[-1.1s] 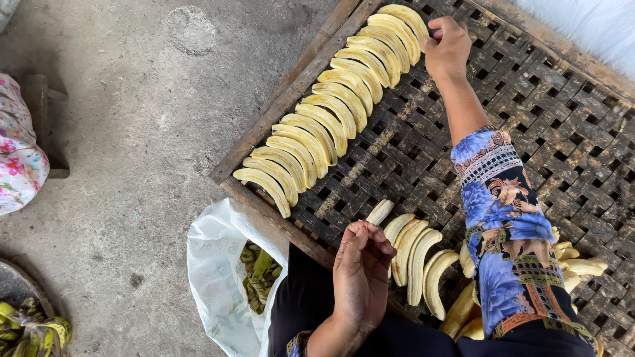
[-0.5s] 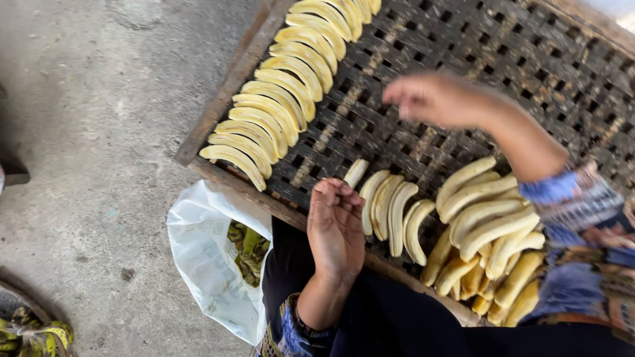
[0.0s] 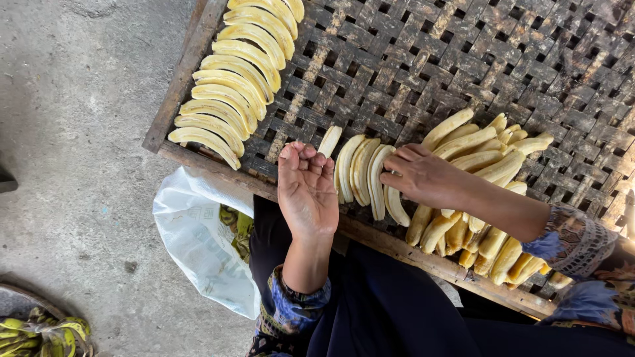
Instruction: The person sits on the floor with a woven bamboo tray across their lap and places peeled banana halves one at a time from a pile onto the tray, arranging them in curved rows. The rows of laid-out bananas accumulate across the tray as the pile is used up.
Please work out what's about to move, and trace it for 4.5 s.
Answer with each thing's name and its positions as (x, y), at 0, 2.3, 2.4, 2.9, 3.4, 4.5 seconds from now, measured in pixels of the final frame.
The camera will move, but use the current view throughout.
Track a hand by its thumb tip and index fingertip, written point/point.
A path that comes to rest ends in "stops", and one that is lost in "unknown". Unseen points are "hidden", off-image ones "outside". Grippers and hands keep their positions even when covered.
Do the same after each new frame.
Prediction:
peeled banana half: (391, 201) outside outside outside hidden hidden
peeled banana half: (396, 203) outside outside outside hidden hidden
left hand: (284, 151)/(297, 151) (319, 162)/(325, 162) (320, 161)/(327, 162) (323, 162)/(331, 164) (300, 161)/(310, 164) (178, 172)/(185, 168)
right hand: (409, 194)/(385, 178) outside outside outside outside (375, 182)/(359, 147)

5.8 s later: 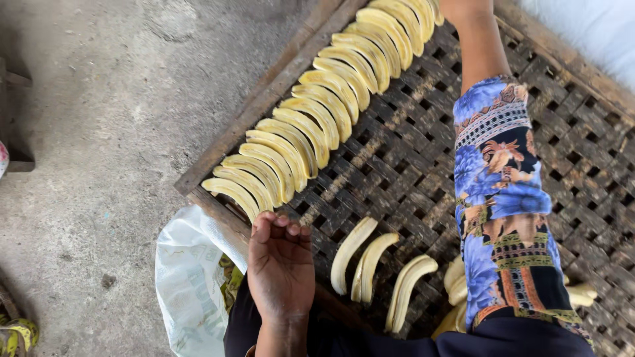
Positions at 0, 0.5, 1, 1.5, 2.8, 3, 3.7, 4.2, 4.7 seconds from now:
peeled banana half: hidden hidden hidden (479, 20) (509, 54) (509, 54) hidden hidden hidden
peeled banana half: (346, 252) (346, 252) (346, 252) (346, 252) (312, 223) (296, 239) (304, 236) (310, 234) (310, 234)
peeled banana half: (350, 254) (350, 254) (350, 254) (350, 254) (309, 228) (293, 242) (292, 225) (306, 218) (312, 225)
left hand: (260, 222)/(269, 222) (263, 219)/(271, 218) (272, 222)/(280, 223) (273, 215)/(284, 216) (182, 217)/(184, 219) (177, 221)/(179, 221) (186, 220)/(187, 218) stops

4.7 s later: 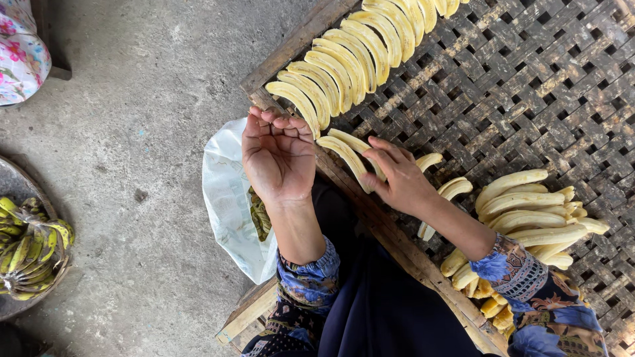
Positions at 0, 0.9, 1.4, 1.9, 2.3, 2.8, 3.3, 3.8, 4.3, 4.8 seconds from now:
peeled banana half: (423, 165) (410, 194) (406, 174) (392, 125) (369, 135) stops
peeled banana half: (400, 190) (400, 190) (400, 190) (400, 190) (400, 190) (400, 190) (400, 192) (363, 121) (369, 131) (370, 126)
right hand: (364, 177)/(367, 154) (421, 187)/(398, 179) (413, 187)/(411, 174) (387, 131)/(396, 127) (378, 164)/(382, 152) (391, 163)/(387, 146) (408, 191)/(404, 183) (367, 121)/(373, 120) (357, 123)/(336, 111) (366, 115)/(359, 102)

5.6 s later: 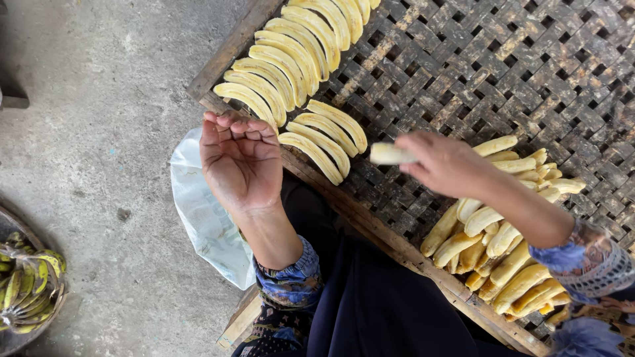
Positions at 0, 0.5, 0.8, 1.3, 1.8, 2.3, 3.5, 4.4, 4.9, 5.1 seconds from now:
peeled banana half: (393, 156) (353, 83) (356, 102) (350, 109) stops
peeled banana half: (394, 150) (355, 79) (359, 98) (347, 100) (369, 77) (363, 95) (363, 102) stops
peeled banana half: hidden hidden hidden hidden hidden hidden hidden (383, 81) (363, 80) (364, 80)
peeled banana half: hidden hidden hidden hidden hidden hidden hidden (384, 74) (361, 74) (360, 68)
right hand: (404, 170)/(399, 158) (357, 96)/(357, 79) (376, 122)/(377, 98) (340, 103)/(346, 89) (376, 86)/(388, 74) (370, 131)/(372, 104) (461, 208)/(455, 169) (381, 98)/(385, 74) (357, 85)/(367, 70) (357, 78)/(369, 67)

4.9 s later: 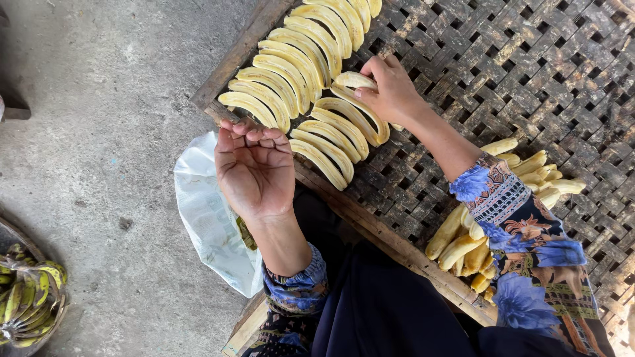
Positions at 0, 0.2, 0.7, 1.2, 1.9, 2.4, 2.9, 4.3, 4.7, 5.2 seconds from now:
peeled banana half: (363, 86) (365, 86) (373, 96) stops
peeled banana half: (361, 80) (361, 75) (387, 61) (376, 80) (381, 84) stops
peeled banana half: (484, 157) (484, 157) (484, 157) (484, 157) (462, 168) (452, 110) (379, 63) (388, 69) stops
peeled banana half: (484, 152) (484, 152) (484, 152) (484, 152) (461, 164) (455, 105) (378, 56) (399, 57) stops
peeled banana half: hidden hidden hidden hidden hidden hidden hidden hidden (466, 207) (439, 121)
peeled banana half: hidden hidden hidden hidden hidden hidden hidden hidden (469, 203) (442, 116)
right hand: (357, 91)/(367, 76) (357, 84)/(368, 74) (392, 73)/(400, 66) (394, 92)/(391, 82) (467, 185)/(464, 153) (445, 123)/(443, 106) (377, 69)/(383, 50) (432, 83)/(436, 75) (470, 218)/(458, 197) (443, 132)/(430, 111)

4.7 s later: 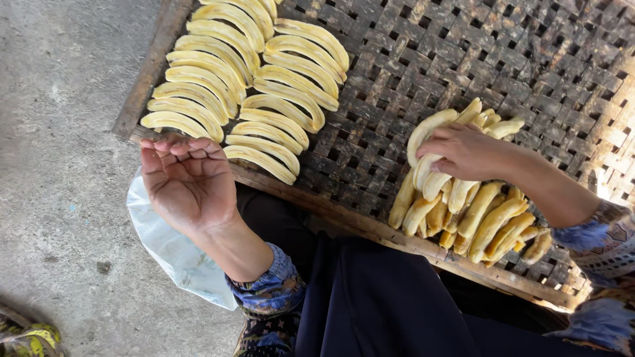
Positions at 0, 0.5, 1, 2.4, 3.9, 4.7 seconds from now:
peeled banana half: (425, 169) (372, 93) (312, 12) (322, 19) stops
peeled banana half: (422, 166) (370, 88) (314, 7) outside (323, 1) (323, 1)
peeled split banana: hidden hidden hidden hidden (426, 173) outside
left hand: (144, 150)/(146, 147) (152, 152)/(155, 147) (157, 157)/(160, 152) (164, 151)/(166, 149) (149, 144)/(152, 144) (165, 152)/(166, 147)
right hand: (433, 177)/(418, 160) (384, 101)/(367, 84) (322, 22)/outside outside (437, 182)/(424, 162) outside

